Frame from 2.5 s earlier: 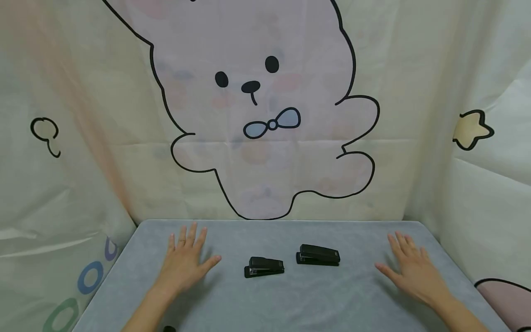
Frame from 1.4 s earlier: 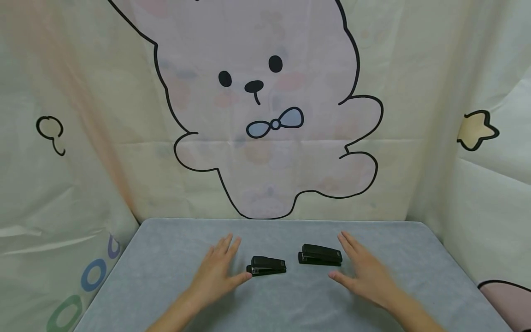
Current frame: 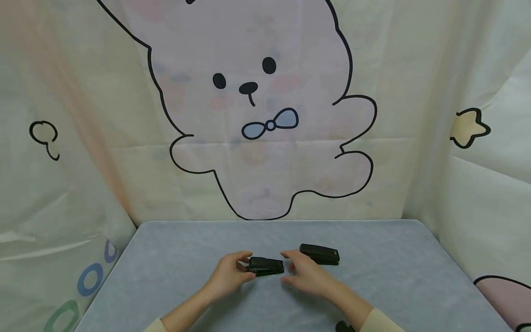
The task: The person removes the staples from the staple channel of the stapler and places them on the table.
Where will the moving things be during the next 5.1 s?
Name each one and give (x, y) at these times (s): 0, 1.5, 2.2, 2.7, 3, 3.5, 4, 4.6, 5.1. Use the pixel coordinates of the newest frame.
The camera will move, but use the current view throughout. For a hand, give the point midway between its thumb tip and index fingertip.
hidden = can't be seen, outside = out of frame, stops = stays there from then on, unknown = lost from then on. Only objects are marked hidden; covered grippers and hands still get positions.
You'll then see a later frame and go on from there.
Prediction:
black stapler: (265, 267) (271, 272) (285, 288) (291, 291) (291, 292) (288, 292) stops
left hand: (258, 268) (263, 274) (277, 292) (283, 295) (285, 296) (273, 294) (274, 302) stops
right hand: (283, 269) (287, 276) (302, 295) (309, 299) (309, 299) (298, 291) (284, 292) stops

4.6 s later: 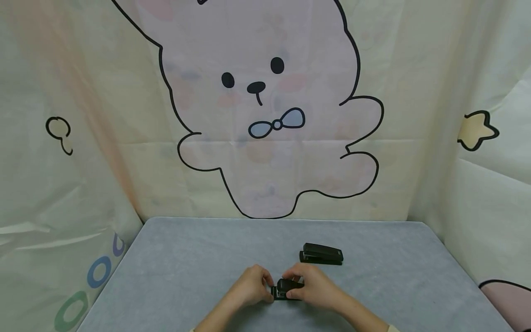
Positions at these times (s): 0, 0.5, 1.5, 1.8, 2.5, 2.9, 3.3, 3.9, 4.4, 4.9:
black stapler: (290, 290) (290, 289) (294, 291) (295, 291) (301, 292) (306, 292) stops
right hand: (287, 291) (287, 291) (303, 281) (311, 280) (332, 282) (341, 288) (347, 296) (350, 300) (347, 282) (326, 283)

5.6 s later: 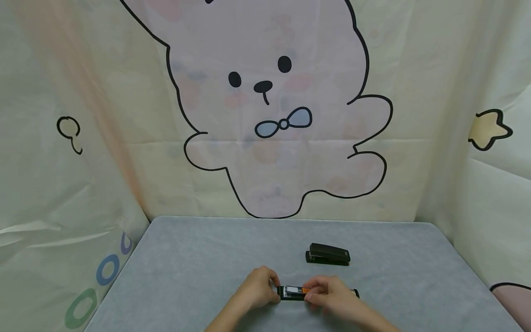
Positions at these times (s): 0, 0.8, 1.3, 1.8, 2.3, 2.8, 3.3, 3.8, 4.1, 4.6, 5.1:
black stapler: (305, 293) (299, 294) (299, 294) (298, 294) (296, 294) (297, 294) (312, 294) (317, 294) stops
silver strip of staples: (292, 289) (292, 289) (292, 289) (292, 289) (289, 288) (290, 287) (311, 281) (344, 275) (362, 276) (386, 291) (388, 293)
right hand: (307, 296) (301, 297) (303, 295) (300, 293) (296, 292) (298, 291) (319, 283) (352, 278) (372, 277) (395, 292) (398, 297)

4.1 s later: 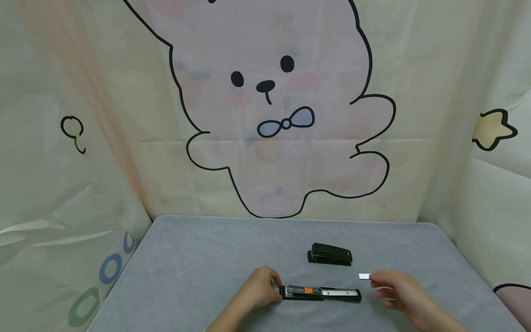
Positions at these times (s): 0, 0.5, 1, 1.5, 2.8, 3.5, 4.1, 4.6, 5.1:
black stapler: (319, 294) (319, 294) (320, 294) (319, 294) (320, 293) (320, 295) (319, 290) (302, 274) (273, 270)
silver strip of staples: (364, 277) (388, 291) (390, 294) stops
left hand: (284, 299) (285, 298) (284, 298) (285, 298) (284, 299) (286, 300) (283, 299) (266, 282) (241, 273)
right hand: (375, 277) (398, 292) (401, 297) unknown

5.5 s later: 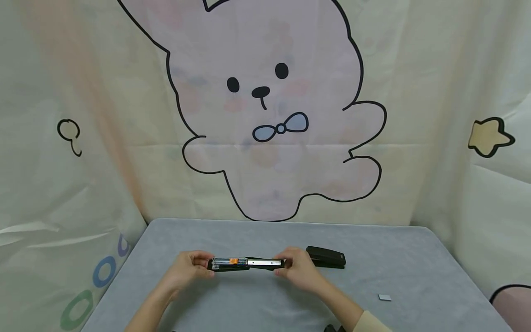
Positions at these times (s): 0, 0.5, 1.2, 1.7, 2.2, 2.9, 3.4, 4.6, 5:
black stapler: (246, 264) (229, 259) (225, 264) (223, 265) stops
left hand: (217, 270) (199, 265) (195, 269) (194, 266) (214, 253) (264, 249) (287, 256) (313, 251) (317, 254)
right hand: (276, 269) (256, 267) (251, 270) (258, 264) (275, 258) (318, 261) (340, 261) stops

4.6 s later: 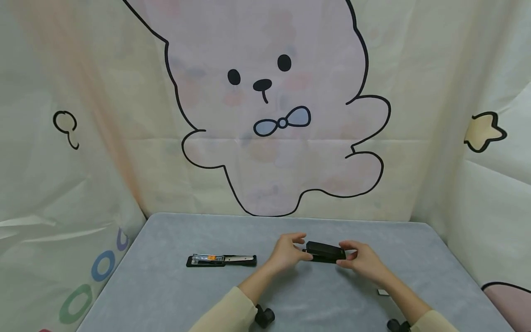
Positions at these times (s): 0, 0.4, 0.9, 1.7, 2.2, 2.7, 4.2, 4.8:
black stapler: (324, 253) (325, 253) (325, 254) (321, 263) (314, 274) (309, 287) (299, 293) (297, 293)
left hand: (314, 247) (317, 250) (316, 251) (311, 263) (304, 275) (296, 289) (282, 297) (284, 301)
right hand: (342, 255) (343, 256) (343, 257) (340, 268) (335, 281) (329, 294) (301, 292) (293, 292)

